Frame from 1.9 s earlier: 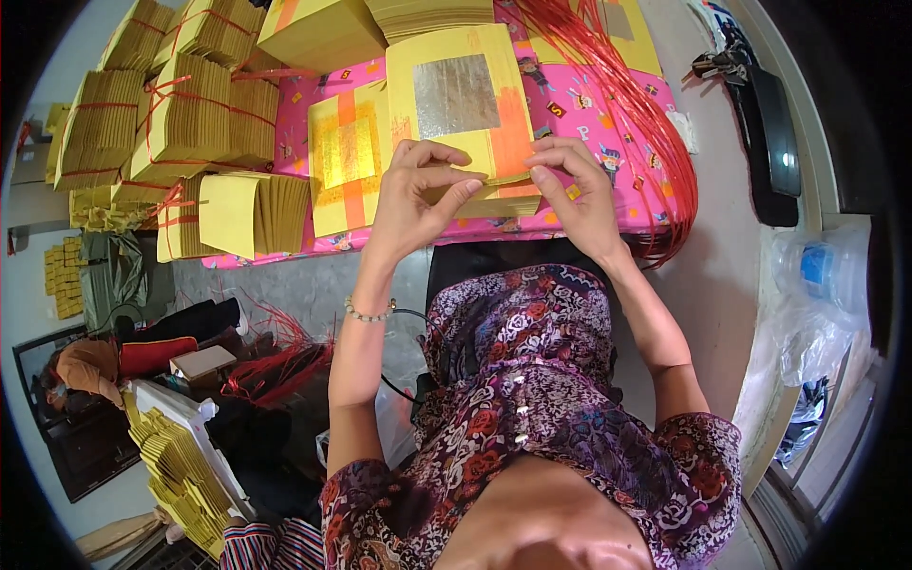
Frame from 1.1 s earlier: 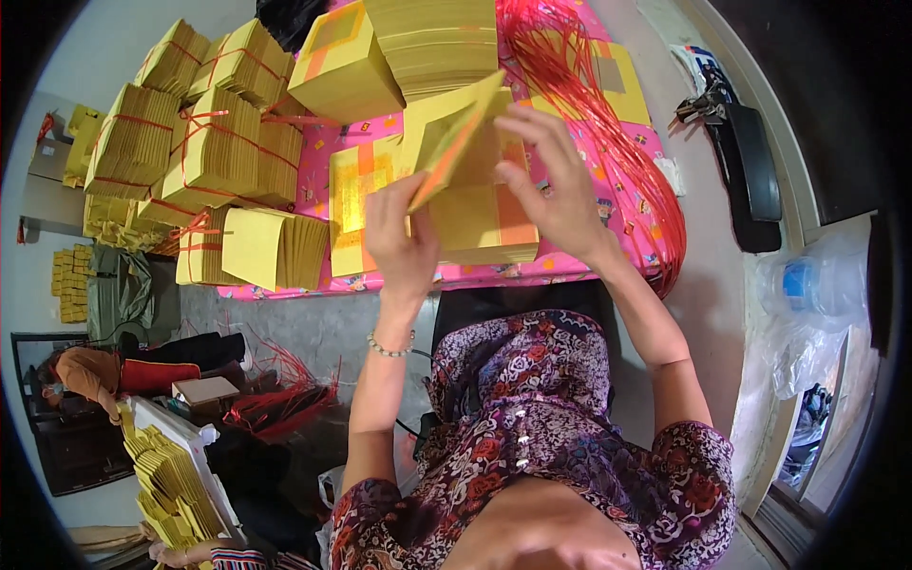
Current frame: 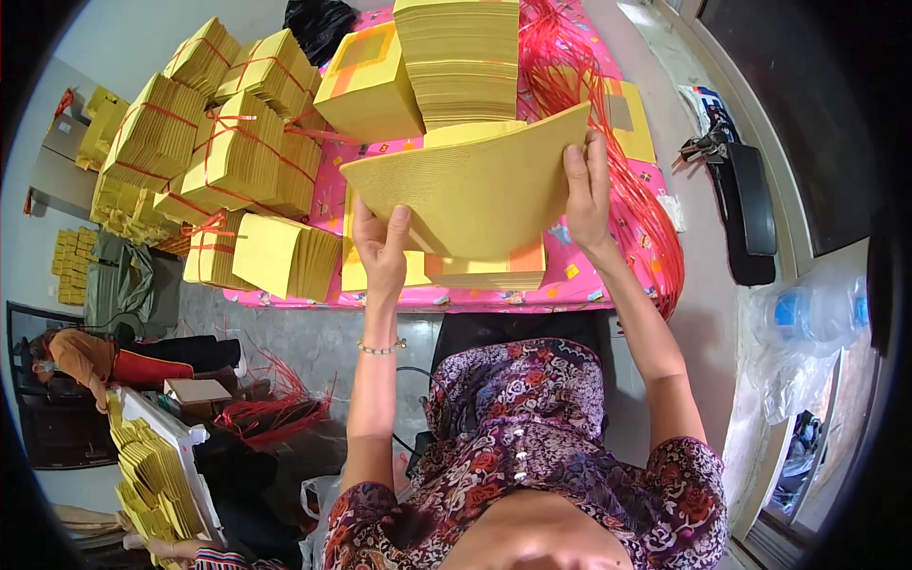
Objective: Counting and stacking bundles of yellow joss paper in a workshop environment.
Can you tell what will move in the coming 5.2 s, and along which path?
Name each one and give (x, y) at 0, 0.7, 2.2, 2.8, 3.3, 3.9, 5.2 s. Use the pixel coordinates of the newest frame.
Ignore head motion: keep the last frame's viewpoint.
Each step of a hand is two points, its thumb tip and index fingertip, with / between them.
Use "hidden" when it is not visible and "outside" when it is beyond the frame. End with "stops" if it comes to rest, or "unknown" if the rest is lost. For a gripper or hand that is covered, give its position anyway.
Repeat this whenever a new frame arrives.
thin bundle of yellow joss paper sheets: (473, 188) (500, 202) (510, 214) (520, 214) (520, 219) (515, 214) (530, 250)
left hand: (404, 203)/(381, 173) (477, 203)/(466, 170) (476, 158)/(478, 132) (499, 207)/(483, 164) (497, 209)/(484, 169) (494, 190)/(498, 176) (514, 237)/(507, 208)
right hand: (567, 149)/(559, 134) (544, 180)/(521, 164) (530, 213)/(524, 185) (537, 226)/(540, 177) (537, 230)/(539, 182) (531, 207)/(525, 187) (579, 203)/(565, 204)

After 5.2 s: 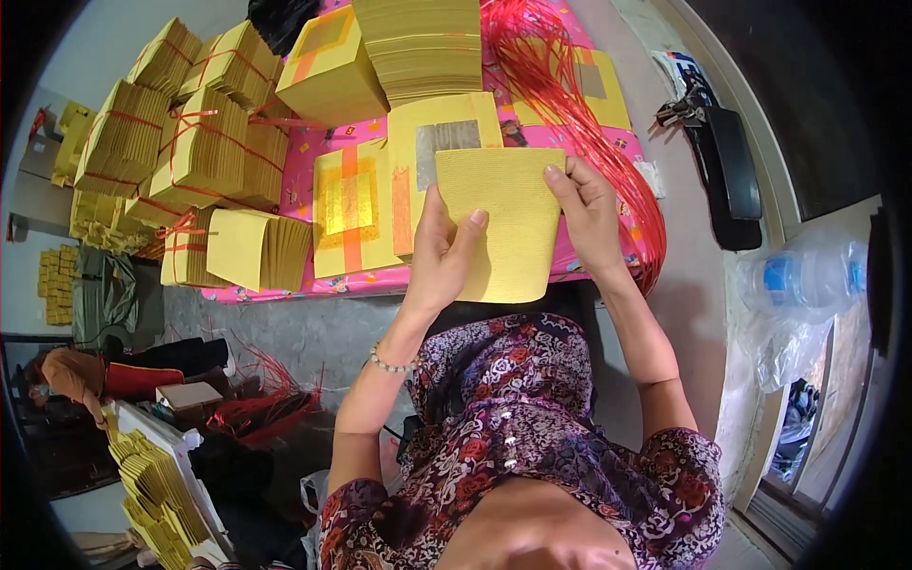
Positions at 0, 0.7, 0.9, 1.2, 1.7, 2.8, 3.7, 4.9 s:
thin bundle of yellow joss paper sheets: (500, 222) (492, 230) (487, 226) (479, 212) (519, 252) (563, 208) (557, 194) (557, 194)
left hand: (482, 210)/(474, 181) (475, 219)/(459, 182) (472, 216)/(455, 181) (459, 206)/(438, 171) (501, 247)/(492, 222) (453, 253)/(448, 218) (458, 243)/(455, 224) (459, 240)/(453, 224)
right hand: (549, 171)/(535, 173) (530, 241)/(519, 240) (524, 255)/(520, 258) (526, 262)/(520, 268) (572, 225)/(561, 213) (594, 195)/(594, 194) (516, 226)/(518, 217) (520, 235)/(528, 221)

